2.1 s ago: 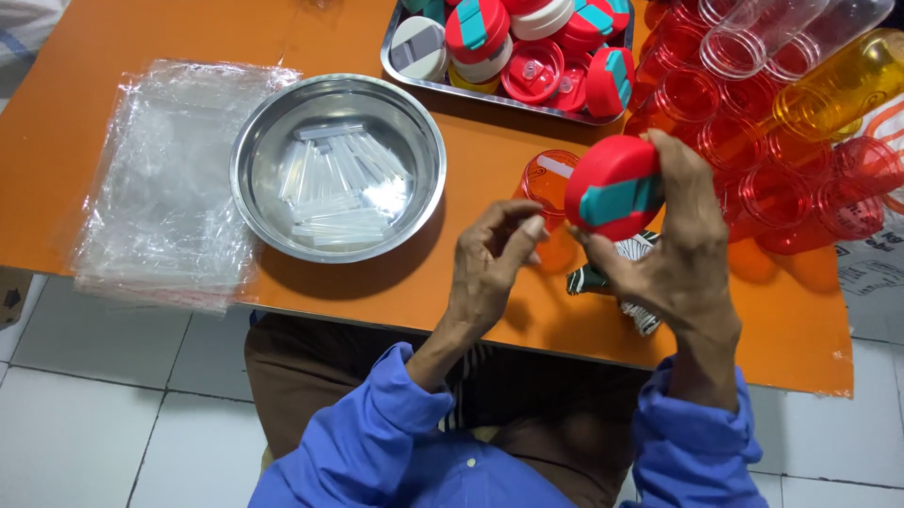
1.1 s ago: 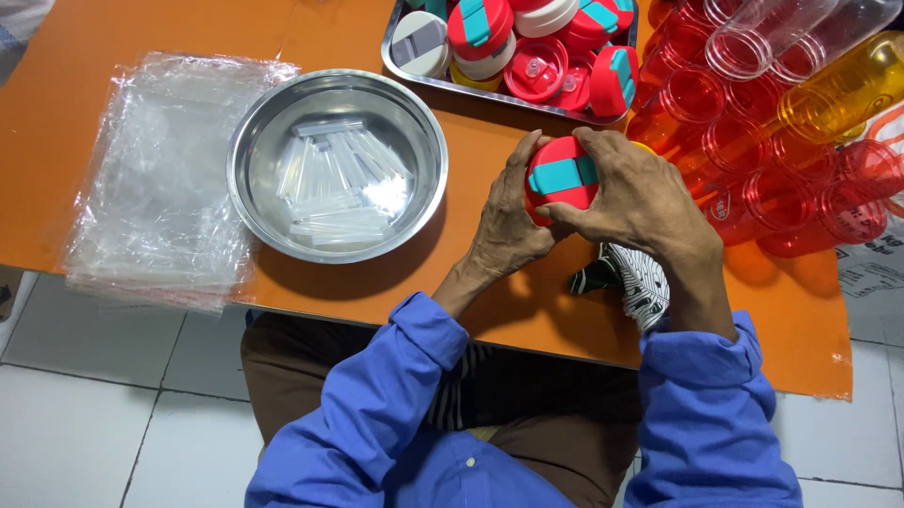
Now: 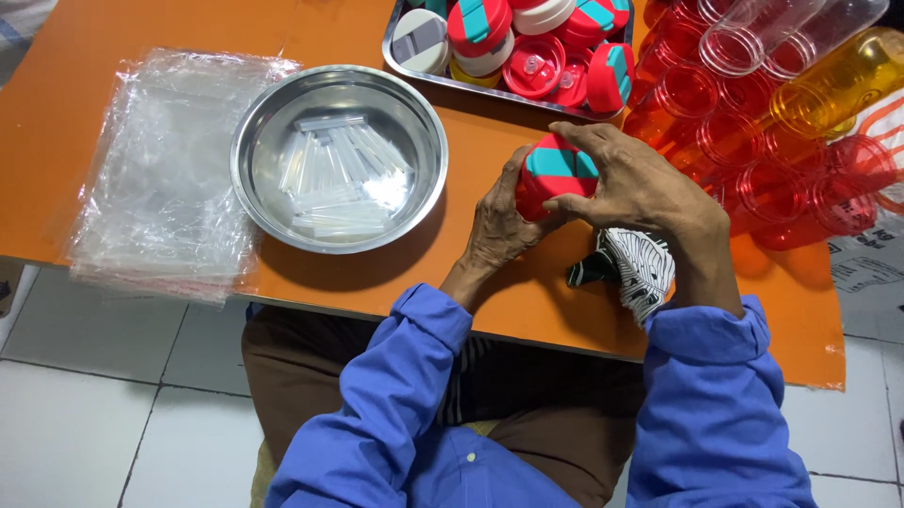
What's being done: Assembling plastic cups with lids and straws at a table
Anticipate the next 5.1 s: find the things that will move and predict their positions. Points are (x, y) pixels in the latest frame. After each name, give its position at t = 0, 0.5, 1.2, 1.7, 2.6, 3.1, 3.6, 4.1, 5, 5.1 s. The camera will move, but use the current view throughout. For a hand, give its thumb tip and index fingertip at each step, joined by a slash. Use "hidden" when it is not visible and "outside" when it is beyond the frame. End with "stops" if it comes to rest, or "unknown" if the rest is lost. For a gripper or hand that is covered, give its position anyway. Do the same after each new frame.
left hand: (574, 210)/(531, 146) (566, 207)/(530, 156) (567, 208)/(530, 156) (563, 209)/(531, 160) (569, 211)/(533, 159) (565, 210)/(531, 157) (553, 202)/(528, 157) (551, 198)/(530, 156) (558, 201)/(530, 155) (559, 216)/(532, 159)
right hand: (548, 208)/(551, 121) (541, 217)/(558, 119) (533, 212)/(562, 127) (540, 219)/(544, 132) (561, 224)/(559, 116) (535, 220)/(544, 124) (541, 213)/(538, 127) (538, 209)/(544, 131) (528, 216)/(565, 115) (535, 218)/(585, 112)

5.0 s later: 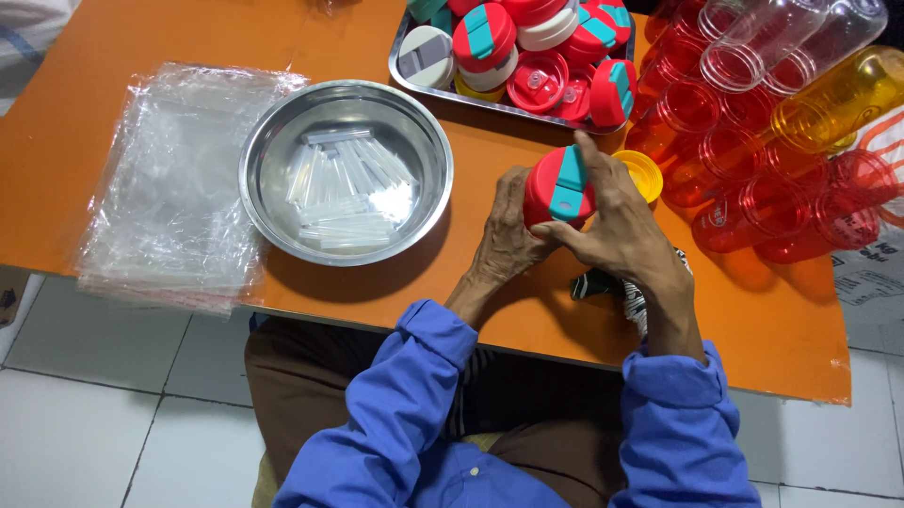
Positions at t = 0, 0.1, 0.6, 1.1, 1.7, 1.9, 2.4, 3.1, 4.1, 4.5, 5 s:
right hand: (539, 228)/(577, 128) (546, 229)/(597, 125) (559, 225)/(600, 173) (544, 219)/(603, 131) (527, 199)/(572, 132) (530, 206)/(567, 133) (536, 218)/(556, 128) (556, 218)/(554, 136) (571, 212)/(543, 138) (545, 201)/(557, 132) (550, 229)/(546, 118)

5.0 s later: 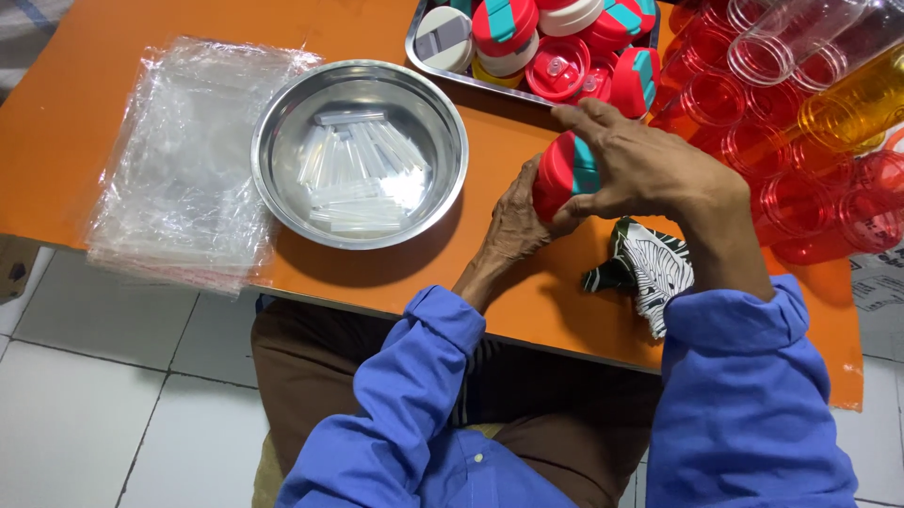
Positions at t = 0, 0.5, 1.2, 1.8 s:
right hand: (558, 223)/(558, 109) (537, 191)/(591, 134) (546, 202)/(566, 112) (540, 186)/(577, 116)

